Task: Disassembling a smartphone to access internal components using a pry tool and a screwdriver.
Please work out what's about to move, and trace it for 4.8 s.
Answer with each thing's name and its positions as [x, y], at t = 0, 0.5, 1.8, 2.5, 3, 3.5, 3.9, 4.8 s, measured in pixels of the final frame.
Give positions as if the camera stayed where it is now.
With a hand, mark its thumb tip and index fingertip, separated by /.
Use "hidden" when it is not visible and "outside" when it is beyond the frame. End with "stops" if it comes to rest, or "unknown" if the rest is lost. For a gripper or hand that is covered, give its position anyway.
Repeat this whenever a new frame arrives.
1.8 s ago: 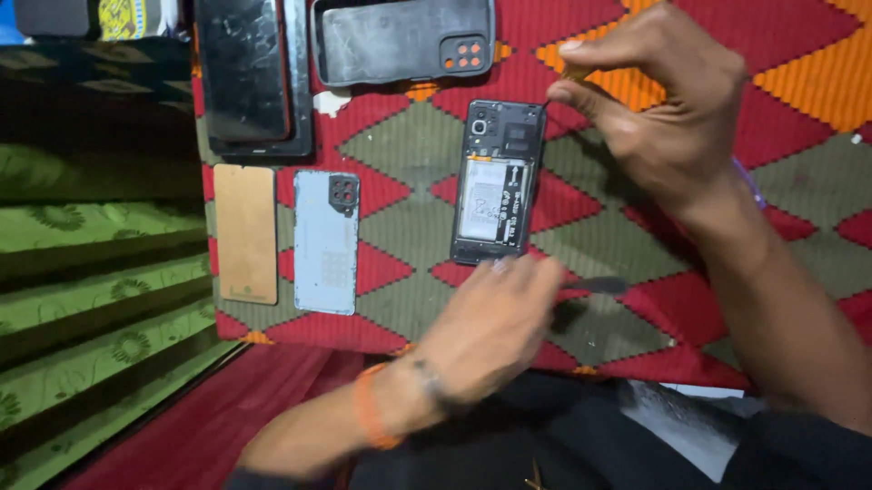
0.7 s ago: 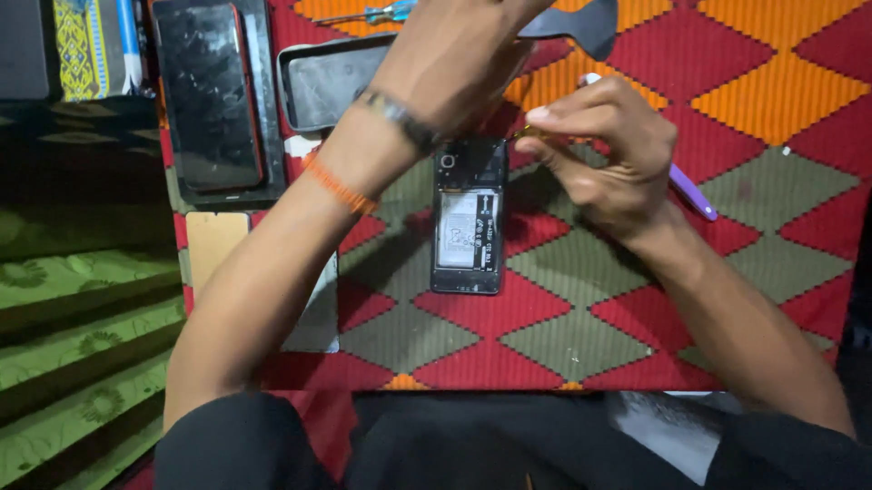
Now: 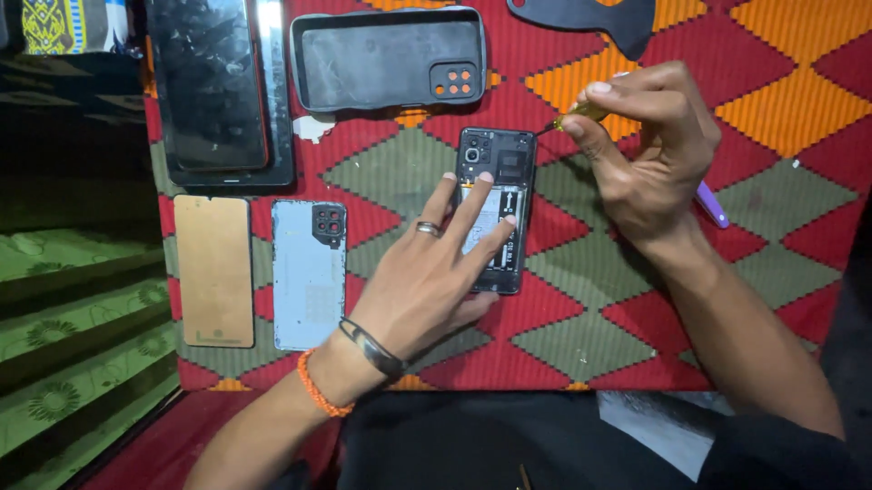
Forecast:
yellow-handled screwdriver: [578, 114] [585, 112] [594, 129] [591, 133] [606, 143] hidden hidden [583, 122]
opened smartphone with exposed battery: [492, 211] [498, 213] [507, 217] [510, 223] [526, 231] [531, 237] [533, 229] [509, 214]
left hand: [491, 297]/[510, 220] [506, 300]/[513, 205] [492, 303]/[506, 209] [498, 254]/[501, 170] [516, 229]/[529, 159] [521, 232]/[526, 169] [531, 227]/[538, 159] [514, 219]/[517, 147]
right hand: [567, 113]/[600, 99] [575, 114]/[605, 95] [577, 133]/[604, 115] [574, 135]/[599, 119] [585, 147]/[603, 119] [557, 158]/[602, 135] [574, 147]/[592, 125] [582, 129]/[606, 113]

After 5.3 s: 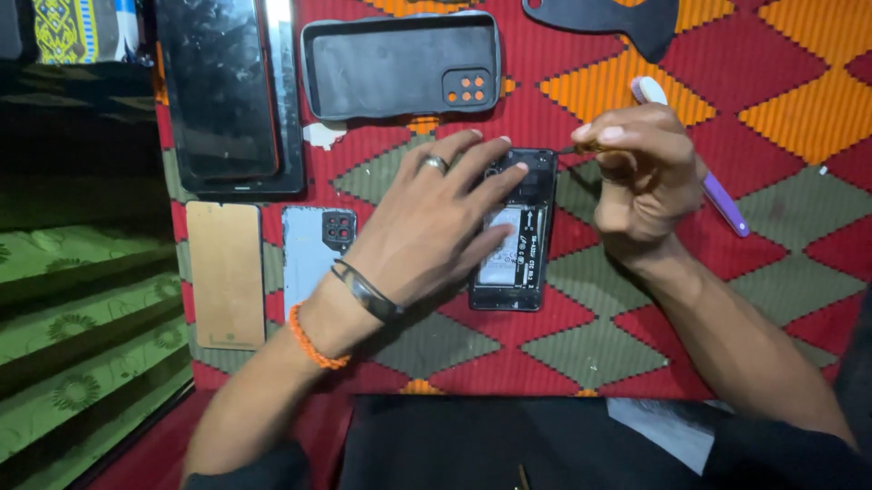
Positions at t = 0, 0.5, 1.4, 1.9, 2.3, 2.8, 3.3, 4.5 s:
yellow-handled screwdriver: [594, 146] [596, 141] [598, 133] [600, 128] [607, 130] [589, 148] [600, 152] hidden
light blue phone back cover: [315, 259] [315, 259] [315, 259] [315, 259] [315, 259] [315, 259] [315, 259] [331, 337]
opened smartphone with exposed battery: [514, 230] [514, 250] stops
left hand: [511, 225]/[522, 165] [582, 156]/[596, 142] [582, 147]/[590, 131] [583, 144]/[589, 127] [575, 223]/[596, 214] [600, 172]/[639, 170] [617, 171]/[624, 130] [616, 170]/[613, 144]
right hand: [610, 158]/[609, 142] [609, 151]/[597, 147] [617, 140]/[610, 124] [619, 131]/[615, 121] [613, 139]/[637, 126] [620, 158]/[644, 129] [615, 172]/[653, 139] [378, 319]/[331, 322]

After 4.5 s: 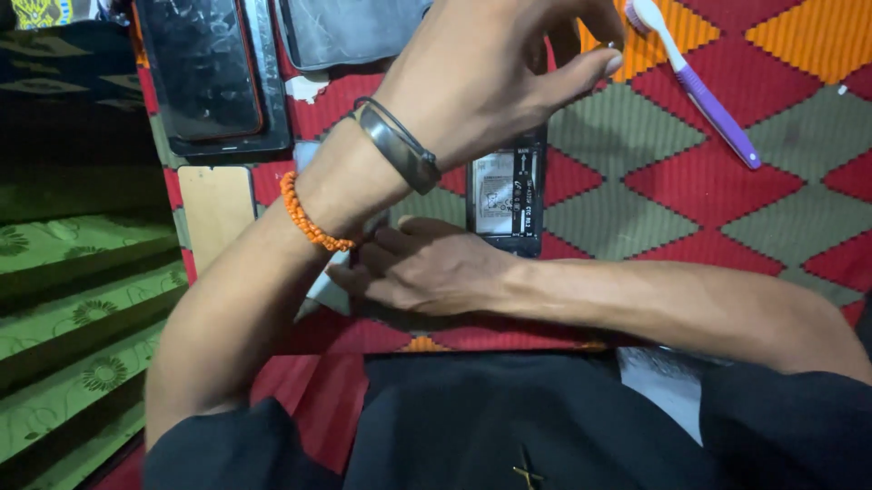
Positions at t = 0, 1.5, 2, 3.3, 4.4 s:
yellow-handled screwdriver: hidden hidden hidden [559, 64] [581, 40]
light blue phone back cover: [328, 283] hidden outside stops
opened smartphone with exposed battery: [507, 184] [507, 184] [507, 184] [503, 159] [507, 149]
left hand: [611, 63]/[606, 33] [610, 51]/[608, 39] [594, 64]/[594, 44] [568, 227]/[560, 239] [540, 195]/[554, 178]

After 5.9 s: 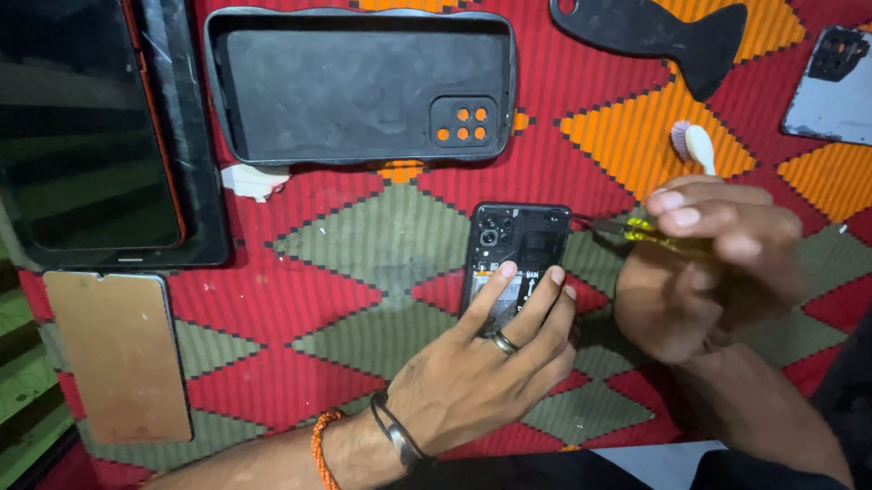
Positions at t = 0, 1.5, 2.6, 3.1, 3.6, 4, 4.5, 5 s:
right hand: [704, 270]/[735, 247] [676, 305]/[709, 263] [650, 265]/[691, 261] [684, 245]/[733, 255] [667, 240]/[713, 248] [674, 242]/[717, 252] [683, 238]/[731, 247] [659, 284]/[708, 260]

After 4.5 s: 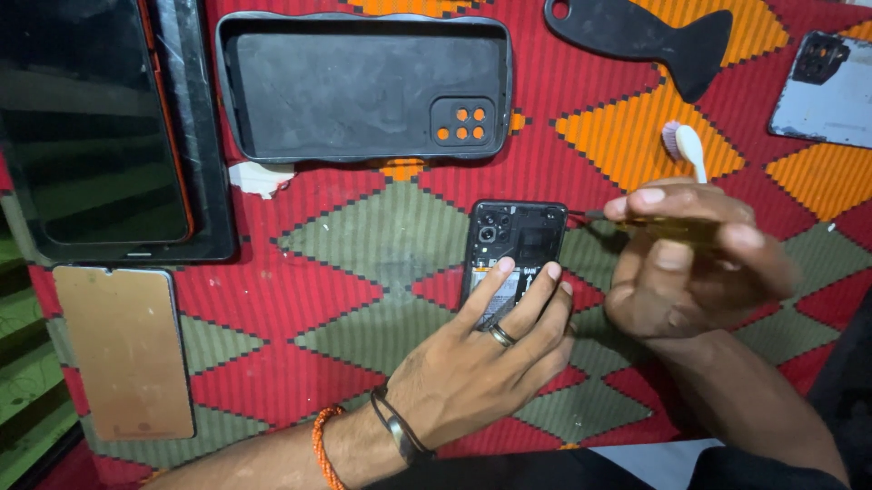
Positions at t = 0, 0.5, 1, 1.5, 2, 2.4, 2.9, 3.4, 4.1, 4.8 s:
yellow-handled screwdriver: [651, 226] [646, 235] [660, 232] [642, 234] [666, 234] [645, 246] [640, 254] [618, 252] [640, 248] [622, 241]
right hand: [676, 232]/[721, 237] [653, 274]/[699, 250] [670, 240]/[712, 251] [651, 247]/[690, 245] [678, 236]/[725, 249] [639, 249]/[689, 260] [599, 251]/[681, 258] [596, 259]/[666, 266] [645, 245]/[660, 253] [650, 262]/[670, 254]

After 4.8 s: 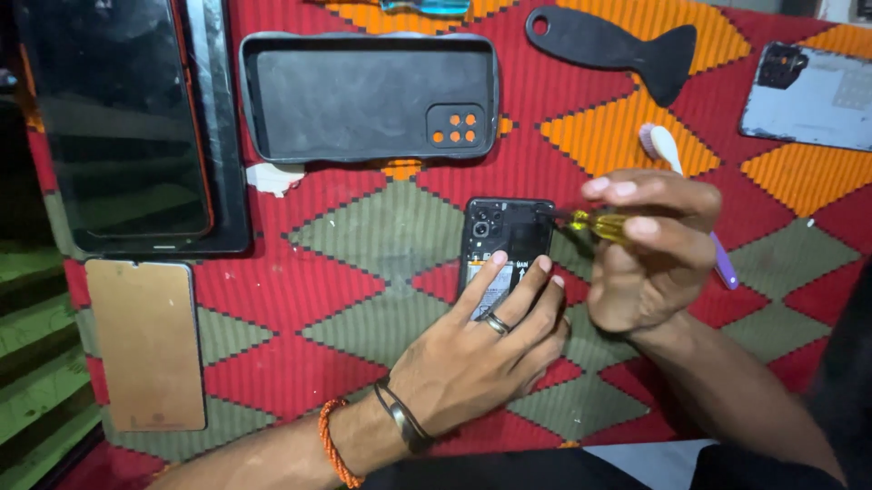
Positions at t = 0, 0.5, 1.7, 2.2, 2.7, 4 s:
yellow-handled screwdriver: [597, 225] [608, 231] [617, 243] [610, 236] [614, 226] [607, 225]
left hand: [553, 346]/[560, 320] [565, 363]/[572, 324] [558, 377]/[578, 333] [562, 378]/[579, 335] [563, 372]/[575, 332] [559, 358]/[568, 323]
right hand: [623, 242]/[638, 233] [629, 251]/[635, 234] [602, 255]/[631, 239] [620, 253]/[635, 232] [638, 245]/[644, 225] [625, 235]/[641, 223]

